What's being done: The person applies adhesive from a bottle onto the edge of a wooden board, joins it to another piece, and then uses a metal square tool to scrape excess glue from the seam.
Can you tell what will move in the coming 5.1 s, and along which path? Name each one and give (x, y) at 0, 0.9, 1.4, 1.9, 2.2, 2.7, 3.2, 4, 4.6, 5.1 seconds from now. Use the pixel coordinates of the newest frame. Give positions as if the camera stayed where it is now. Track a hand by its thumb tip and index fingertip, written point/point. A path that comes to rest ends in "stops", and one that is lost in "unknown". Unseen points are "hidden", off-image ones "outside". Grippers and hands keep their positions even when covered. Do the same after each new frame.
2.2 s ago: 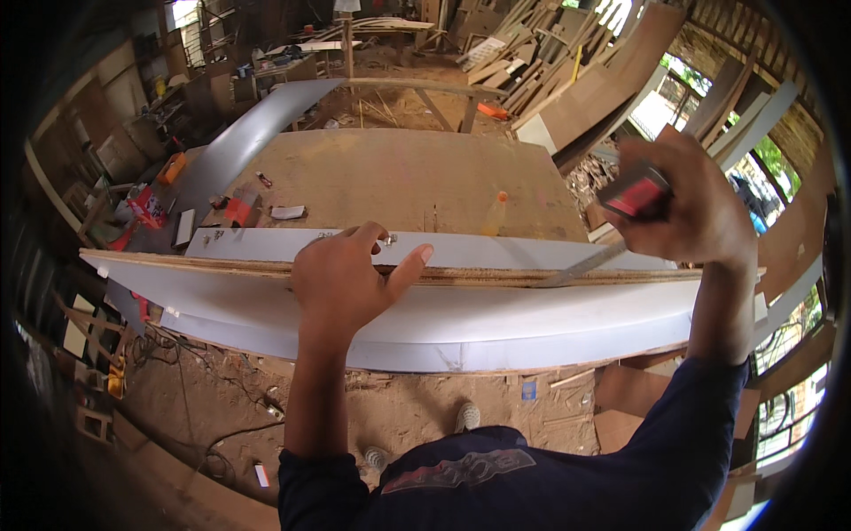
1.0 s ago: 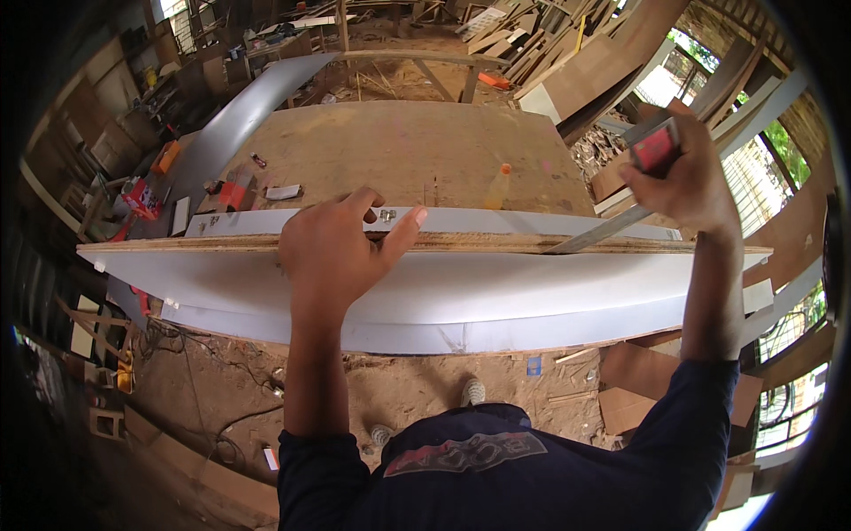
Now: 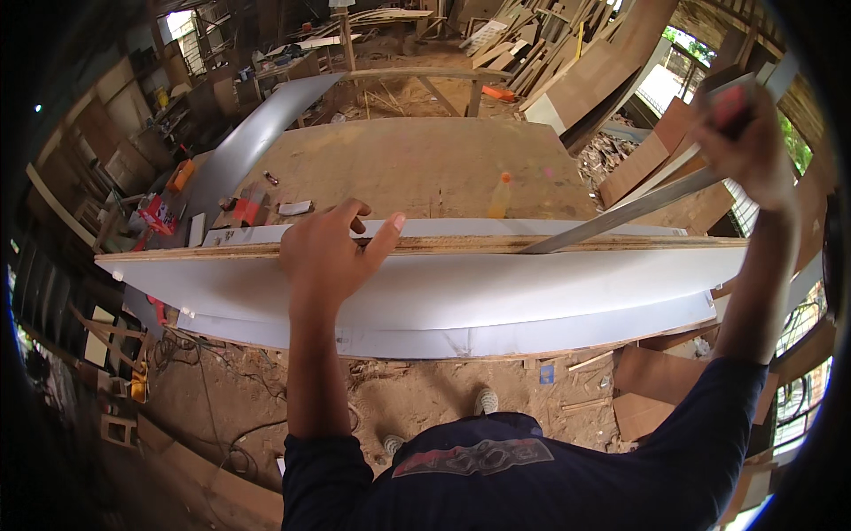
metal try square with red and black handle: (672, 190) (656, 329) (609, 330) (744, 231) (697, 193) (694, 184) (698, 192) (684, 169) (643, 145) (615, 161)
long white laminated wooden board: (432, 279) (499, 276) (532, 275) (496, 267) (544, 251) (546, 231) (442, 280) (402, 267) (406, 258) (395, 273)
left hand: (394, 223)/(357, 220) (399, 206)/(373, 203) (386, 199)/(362, 202) (382, 193)/(354, 197) (374, 195)/(352, 194) (349, 210)/(326, 191) (352, 343)/(357, 341) (329, 325)/(343, 328) (335, 321)/(340, 328) (331, 351)/(333, 358)
right hand: (689, 122)/(693, 104) (690, 351)/(686, 355) (671, 350)/(668, 350) (727, 241)/(736, 243) (676, 206)/(689, 207) (675, 215)/(687, 212) (681, 210)/(686, 211) (670, 196)/(677, 192) (635, 190)/(653, 172) (611, 183)/(621, 169)

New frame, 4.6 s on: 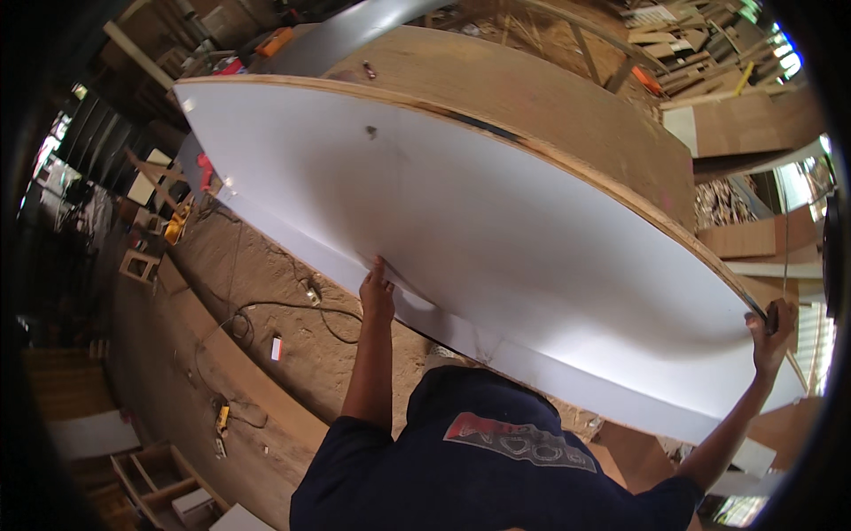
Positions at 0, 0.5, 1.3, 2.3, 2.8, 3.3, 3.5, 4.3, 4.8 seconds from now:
metal try square with red and black handle: (783, 279) (746, 262) (687, 268) (662, 267) (670, 454) (618, 469) hidden hidden hidden
long white laminated wooden board: (479, 239) (459, 247) (454, 277) (519, 314) (550, 334) (530, 315) (499, 310) (538, 304) (525, 304)
left hand: (374, 259)/(381, 261) (356, 290)/(358, 292) (346, 291)/(345, 293) (336, 287)/(338, 294) (342, 282)/(339, 290) (279, 247)/(282, 228) (369, 207)/(431, 195) (629, 279)/(609, 256) (631, 266)/(619, 244)
right hand: (747, 321)/(771, 311) (730, 283)/(746, 274) (669, 277)/(695, 284) (641, 290)/(644, 295) (642, 427)/(642, 439) (625, 457)/(615, 468) (640, 460)/(630, 474) (647, 461)/(637, 460) (651, 447)/(644, 447)

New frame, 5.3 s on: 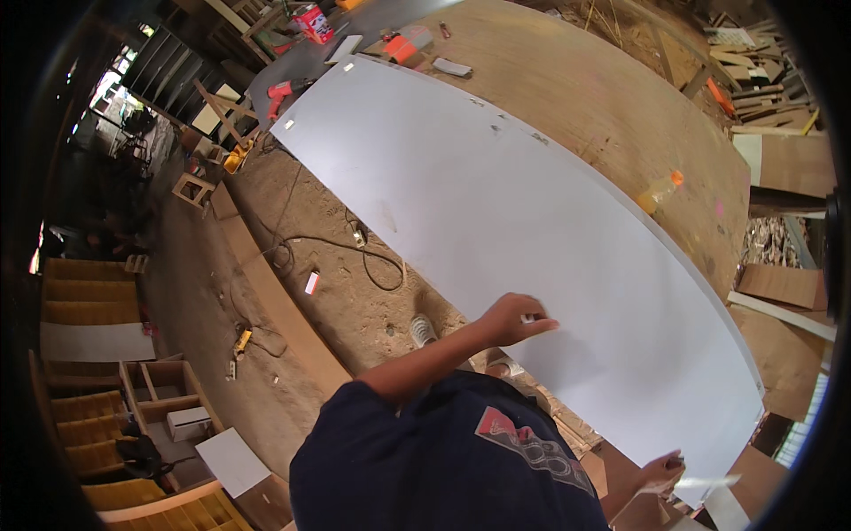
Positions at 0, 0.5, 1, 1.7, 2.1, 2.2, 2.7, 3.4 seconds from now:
metal try square with red and black handle: (691, 479) (525, 225) (449, 129) (423, 74) (348, 86) (328, 82) (322, 65) (274, 58)
left hand: (552, 327)/(547, 326) (324, 285)/(327, 288) (277, 261)/(281, 266) (268, 200)/(268, 205) (259, 159)/(262, 161) (255, 158)/(257, 160) (234, 151)/(242, 151) (225, 107)/(257, 100)
right hand: (681, 447)/(673, 460) (473, 262)/(475, 272) (407, 152)/(420, 156) (381, 98)/(396, 94) (316, 119)/(325, 109) (299, 117)/(309, 107) (302, 95)/(312, 80) (238, 93)/(259, 81)

